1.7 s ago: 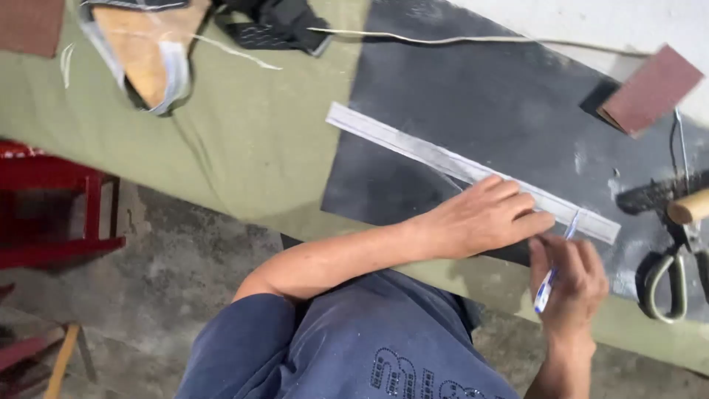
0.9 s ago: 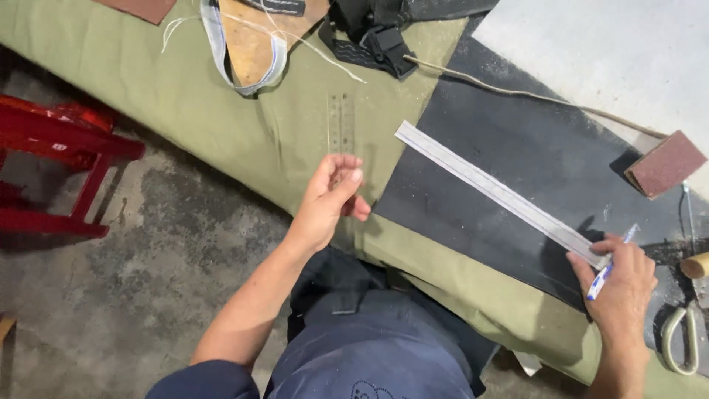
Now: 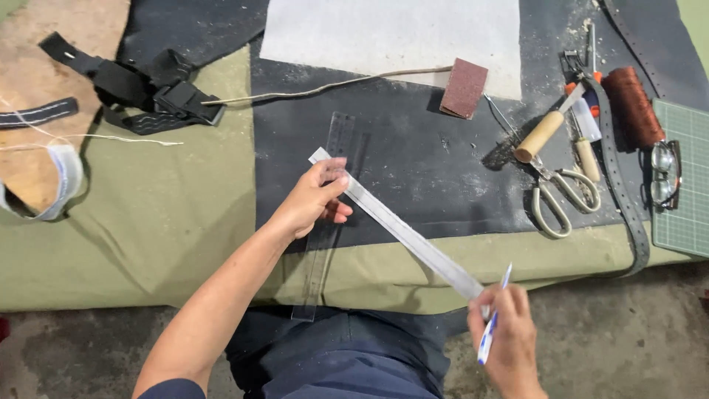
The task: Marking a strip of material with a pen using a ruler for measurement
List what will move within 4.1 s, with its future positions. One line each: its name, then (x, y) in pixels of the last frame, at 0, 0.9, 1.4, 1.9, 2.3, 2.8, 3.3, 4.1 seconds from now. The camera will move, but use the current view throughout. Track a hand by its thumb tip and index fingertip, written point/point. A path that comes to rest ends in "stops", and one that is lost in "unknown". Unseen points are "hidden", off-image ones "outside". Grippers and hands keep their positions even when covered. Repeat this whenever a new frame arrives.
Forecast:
white fabric strip: (401, 232) (344, 185) (357, 198) (370, 201) stops
clear plastic ruler: (323, 217) (297, 197) (243, 204) (246, 186) (245, 185) (245, 186) (244, 189) (241, 190)
blue and white pen: (494, 315) (370, 217) (369, 195) (374, 177) (375, 176) (395, 157) (374, 145) (368, 159)
left hand: (345, 178)/(345, 164) (318, 156)/(326, 164) (283, 160)/(289, 150) (288, 164)/(291, 150) (288, 160)/(289, 148) (289, 160)/(288, 149) (287, 159)/(287, 149) (283, 159)/(285, 149)
right hand: (474, 308)/(482, 304) (356, 217)/(356, 217) (351, 205)/(353, 193) (354, 186)/(355, 177) (354, 181)/(358, 177) (377, 160)/(371, 157) (345, 150)/(352, 146) (341, 158)/(343, 156)

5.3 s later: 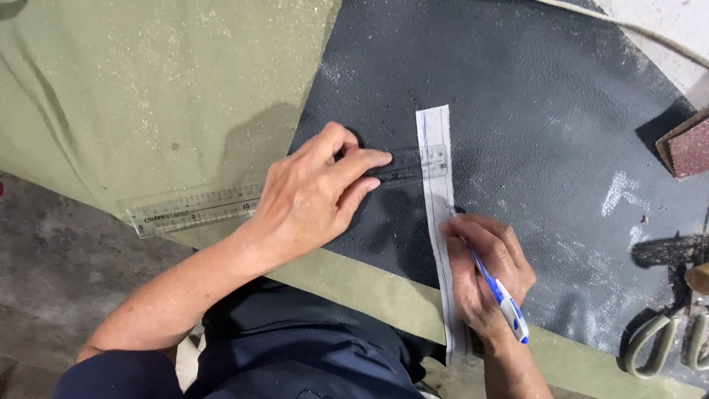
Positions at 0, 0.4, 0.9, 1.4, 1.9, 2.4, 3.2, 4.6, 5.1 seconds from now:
clear plastic ruler: (294, 192) (294, 191) (289, 192) (285, 194) (285, 192) (285, 191) (289, 187) (416, 200) (419, 205)
blue and white pen: (492, 282) (490, 274) (488, 268) (495, 247) (482, 248) (481, 245) (518, 262) (552, 304) (504, 213)
left hand: (372, 176)/(382, 155) (371, 176)/(383, 157) (367, 173)/(379, 160) (366, 173)/(377, 159) (365, 172)/(376, 160) (367, 172)/(378, 159) (362, 170)/(370, 138) (418, 155)/(400, 148) (414, 156)/(401, 148)
right hand: (455, 233)/(455, 225) (455, 231)/(453, 224) (455, 236)/(456, 221) (462, 214)/(468, 208) (454, 209)/(458, 207) (453, 207)/(454, 205) (502, 229)/(502, 225) (534, 274)/(513, 237) (463, 188)/(471, 175)

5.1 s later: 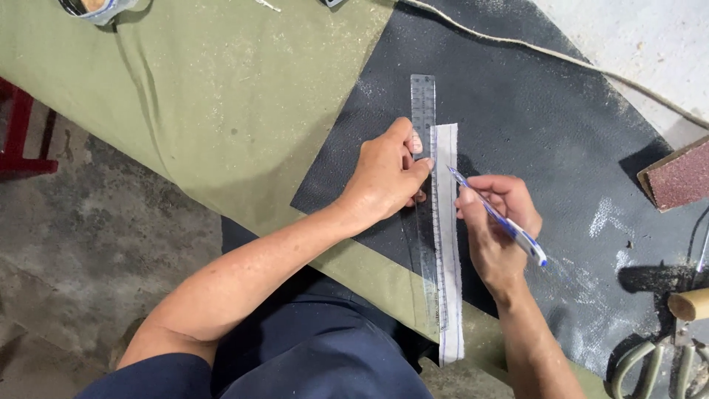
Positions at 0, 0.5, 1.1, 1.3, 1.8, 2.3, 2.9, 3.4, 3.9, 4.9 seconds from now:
clear plastic ruler: (425, 204) (425, 206) (426, 206) (425, 206) (425, 204) (413, 216) (424, 223) (427, 217) stops
blue and white pen: (497, 216) (476, 212) (463, 228) (464, 235) (472, 255) (490, 297) (485, 292) (492, 267) (470, 242) (466, 250)
left hand: (425, 161)/(416, 154) (427, 161)/(415, 155) (425, 159)/(414, 153) (425, 161)/(415, 156) (425, 161)/(416, 156) (414, 173)/(402, 169) (423, 176)/(417, 168) stops
right hand: (464, 191)/(472, 183) (450, 184)/(454, 180) (450, 196)/(446, 193) (448, 202)/(443, 199) (451, 217)/(445, 213) (466, 263)/(469, 261) (462, 256)/(465, 254) (463, 229)/(465, 226) (450, 213)/(454, 206) (449, 218)/(448, 211)

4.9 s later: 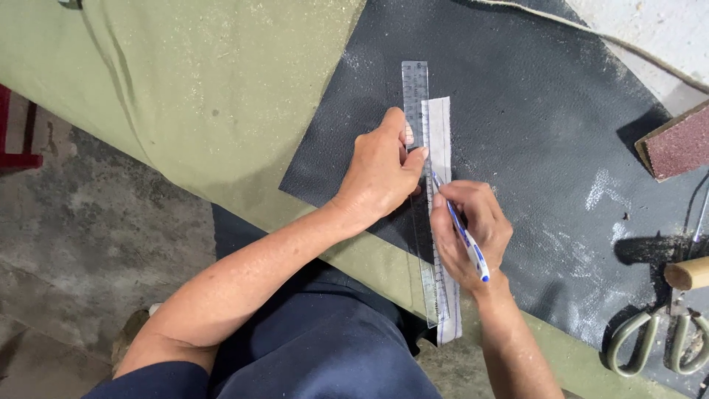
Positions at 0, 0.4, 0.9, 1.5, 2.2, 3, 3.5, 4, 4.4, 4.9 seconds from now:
white fabric strip: (436, 223) (436, 223) (436, 223) (442, 225) (451, 208) (444, 192) stops
clear plastic ruler: (421, 194) (422, 194) (406, 198) (437, 177) (398, 187) (325, 164) (321, 149) (318, 146) stops
blue and white pen: (461, 227) (462, 238) (490, 292) (467, 281) (483, 230) (560, 205) (560, 205) (556, 204) (530, 209) (494, 210)
left hand: (416, 150)/(406, 146) (417, 151)/(406, 148) (407, 155)/(394, 153) (438, 128)/(432, 116) (397, 138)/(386, 123) (387, 145)/(395, 128) (390, 140)/(398, 127) stops
right hand: (443, 195)/(441, 188) (442, 200)/(438, 198) (476, 262)/(471, 254) (442, 251)/(458, 252) (469, 201)/(478, 204) (569, 171)/(522, 156) (563, 174)/(520, 161) (531, 175)/(519, 162) (499, 179)/(494, 172) (460, 176)/(460, 173)

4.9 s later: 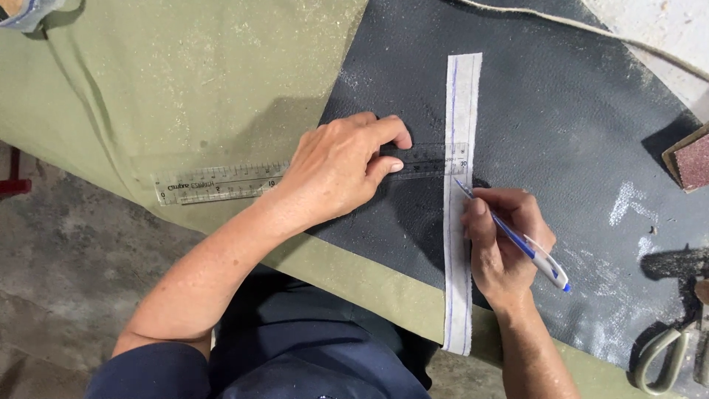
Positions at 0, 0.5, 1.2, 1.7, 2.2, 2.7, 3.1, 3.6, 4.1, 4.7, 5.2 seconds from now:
clear plastic ruler: (315, 174) (312, 174) (323, 176) (418, 183) (426, 192) (438, 207) (442, 207) (439, 208) (439, 210) stops
blue and white pen: (515, 236) (508, 235) (511, 237) (546, 232) (545, 230) (546, 229) (547, 229) (524, 240) (516, 239) (516, 189) (503, 194)
left hand: (392, 162)/(401, 150) (393, 161)/(401, 151) (394, 161)/(404, 151) (420, 135)/(435, 135) (428, 167)/(426, 140) (441, 170)/(435, 148) (441, 168)/(432, 150) (438, 165)/(427, 152) (435, 162)/(424, 153) (444, 166)/(429, 160) (443, 167)/(429, 160)
right hand: (476, 200)/(475, 195) (474, 197)/(473, 195) (476, 200)/(474, 200) (510, 199)/(503, 195) (508, 196)/(501, 193) (509, 197)/(502, 194) (509, 196)/(500, 194) (493, 204)/(488, 203) (484, 201)/(483, 198) (482, 156)/(484, 155) (474, 159)/(474, 159)

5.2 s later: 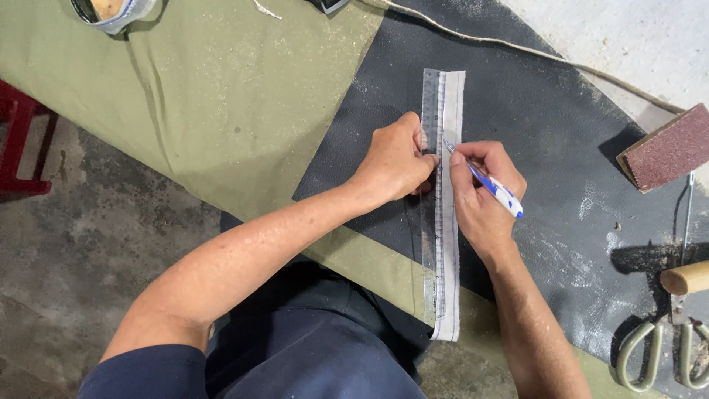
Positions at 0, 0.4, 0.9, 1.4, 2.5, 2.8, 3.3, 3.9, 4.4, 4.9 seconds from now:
clear plastic ruler: (433, 198) (433, 196) (433, 195) (432, 196) (433, 216) (433, 216) (431, 214) (431, 213) (430, 213) (410, 183)
blue and white pen: (483, 178) (480, 200) (486, 199) (481, 201) (494, 225) (489, 222) (478, 227) (477, 232) (469, 251) (489, 292)
left hand: (434, 158)/(422, 152) (434, 158)/(422, 151) (433, 156)/(422, 152) (432, 155)/(421, 150) (433, 179)/(422, 171) (434, 179)/(423, 171) (428, 176)/(419, 170) (426, 175)/(418, 169) (427, 174)/(417, 168) (415, 149)/(402, 148)
right hand: (459, 149)/(459, 151) (459, 168)/(456, 168) (461, 169)/(459, 171) (459, 170)/(457, 170) (472, 193)/(472, 194) (466, 189)/(466, 189) (456, 193)/(457, 194) (458, 197)/(454, 200) (453, 211)/(446, 217) (469, 262)/(477, 255)

